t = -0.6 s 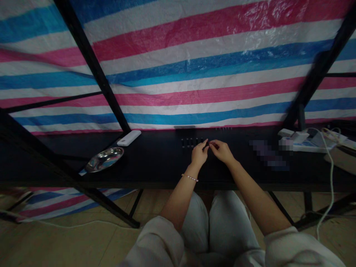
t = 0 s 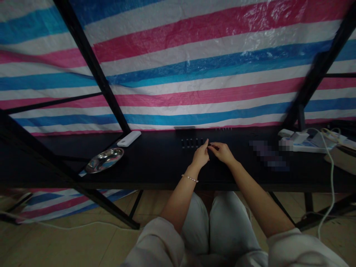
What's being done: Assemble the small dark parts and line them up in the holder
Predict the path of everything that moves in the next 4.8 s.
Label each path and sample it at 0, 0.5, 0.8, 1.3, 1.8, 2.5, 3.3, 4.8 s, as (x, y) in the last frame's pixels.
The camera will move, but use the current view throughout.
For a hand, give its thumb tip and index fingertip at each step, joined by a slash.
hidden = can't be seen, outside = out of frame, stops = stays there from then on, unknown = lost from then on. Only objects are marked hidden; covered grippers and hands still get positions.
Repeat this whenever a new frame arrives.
black bolt: (210, 145) (219, 139) stops
left hand: (207, 150)/(209, 140) (209, 152)/(213, 148) (209, 152)/(214, 148) (209, 152)/(213, 149) (202, 147)/(205, 151) (192, 143)/(196, 145) (207, 146)/(208, 142) (205, 147)/(206, 145)
right hand: (210, 147)/(209, 147) (220, 139)/(220, 139) (219, 140)/(220, 141) (221, 144)/(222, 144) (226, 155)/(229, 154) (201, 146)/(203, 146) (207, 147)/(207, 148) (206, 145)/(205, 144)

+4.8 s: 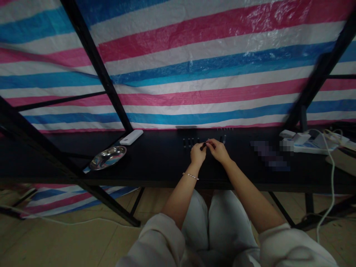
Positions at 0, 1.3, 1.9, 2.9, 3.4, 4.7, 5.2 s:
black bolt: (204, 146) (218, 134) (220, 142) (221, 142) (221, 142) hidden hidden
black bolt: (198, 140) (198, 140) (198, 140) (198, 140) (198, 142) (209, 146) (207, 145)
left hand: (206, 147)/(207, 145) (206, 149)/(208, 149) (206, 150)/(209, 149) (206, 150)/(209, 150) (194, 141)/(197, 145) (210, 148)/(209, 144) (210, 146)/(210, 145)
right hand: (208, 144)/(206, 143) (220, 133)/(220, 134) (221, 141)/(223, 141) (224, 147)/(225, 146) (211, 154)/(212, 154) (211, 149)/(208, 148) (210, 148)/(209, 151)

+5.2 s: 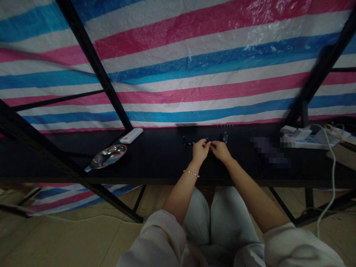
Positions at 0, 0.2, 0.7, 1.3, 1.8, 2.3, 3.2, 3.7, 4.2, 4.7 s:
black bolt: (207, 142) (207, 141) (205, 142) (204, 142) (218, 142) (221, 141) (221, 139) hidden hidden hidden
black bolt: (192, 140) (192, 140) (192, 140) (192, 140) (192, 140) (192, 140) hidden hidden (200, 133) (201, 140)
left hand: (210, 143)/(210, 142) (209, 142)/(209, 142) (208, 141)/(206, 143) (207, 142)/(206, 142) (220, 147)/(219, 145) (222, 144)/(220, 145) (204, 144)/(203, 151) (201, 142)/(200, 149) (196, 136)/(198, 138) (200, 136)/(200, 138)
right hand: (210, 145)/(209, 148) (209, 145)/(209, 148) (208, 145)/(209, 148) (219, 143)/(219, 144) (226, 145)/(227, 146) (226, 145)/(226, 146) (207, 152)/(209, 151) (197, 143)/(195, 146) (207, 137)/(206, 137) (206, 142)/(205, 142)

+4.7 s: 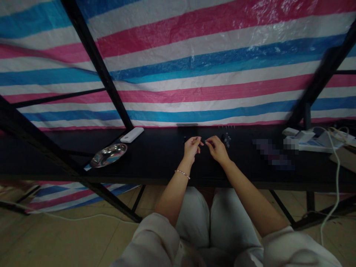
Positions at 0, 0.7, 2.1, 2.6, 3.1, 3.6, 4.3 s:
small metal nut: (199, 138) (202, 139) hidden hidden hidden (204, 143) (224, 149)
left hand: (201, 137)/(201, 139) (204, 139)/(204, 139) (202, 136)/(200, 143) (202, 137)/(201, 141) (203, 137)/(200, 143) (204, 138)/(200, 142) (207, 145)/(205, 143)
right hand: (208, 143)/(206, 143) (208, 141)/(206, 141) (208, 141)/(206, 142) (208, 142)/(206, 140) (208, 142)/(207, 140) (206, 145)/(204, 145) (223, 150)/(223, 150)

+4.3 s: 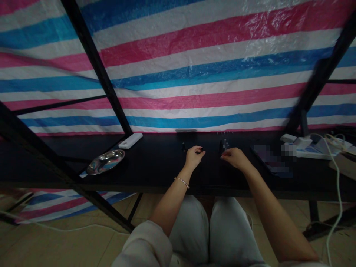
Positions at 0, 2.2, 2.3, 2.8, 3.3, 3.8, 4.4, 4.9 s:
black bolt: (201, 151) (220, 148) (220, 148) (220, 148) hidden hidden hidden hidden
black bolt: hidden hidden hidden hidden (199, 143) (199, 145) (193, 147) (193, 147)
small metal nut: hidden hidden hidden hidden (195, 139) (195, 143) (197, 149) (198, 149)
left hand: (206, 152)/(203, 150) (201, 148)/(198, 156) (200, 148)/(199, 155) (199, 148)/(198, 156) (198, 143)/(200, 145) (199, 145)/(200, 144) (197, 143)/(198, 146) (196, 143)/(196, 144)
right hand: (221, 157)/(221, 157) (194, 152)/(194, 154) (193, 151)/(193, 154) (196, 149)/(197, 151) (203, 146)/(204, 146) (202, 149)/(200, 148) stops

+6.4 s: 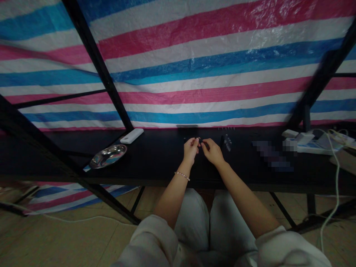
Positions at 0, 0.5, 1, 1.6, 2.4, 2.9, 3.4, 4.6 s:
black bolt: (197, 142) (195, 141) (197, 144) (216, 149) (221, 149) (221, 150) hidden hidden
black bolt: (185, 140) (185, 140) (185, 140) (185, 140) (185, 140) (185, 140) hidden (197, 142)
small metal nut: (199, 139) (199, 142) (207, 141) (233, 151) stops
left hand: (199, 138)/(200, 140) (194, 137)/(195, 139) (200, 142)/(199, 142) (218, 152)/(217, 150) (221, 153)/(220, 152) (198, 158)/(196, 157) unknown
right hand: (203, 144)/(201, 142) (202, 146)/(201, 146) (206, 145)/(205, 144) (233, 152)/(233, 153) (230, 155)/(232, 154) (230, 153)/(234, 153) (206, 136)/(206, 125) (202, 144)/(201, 146)

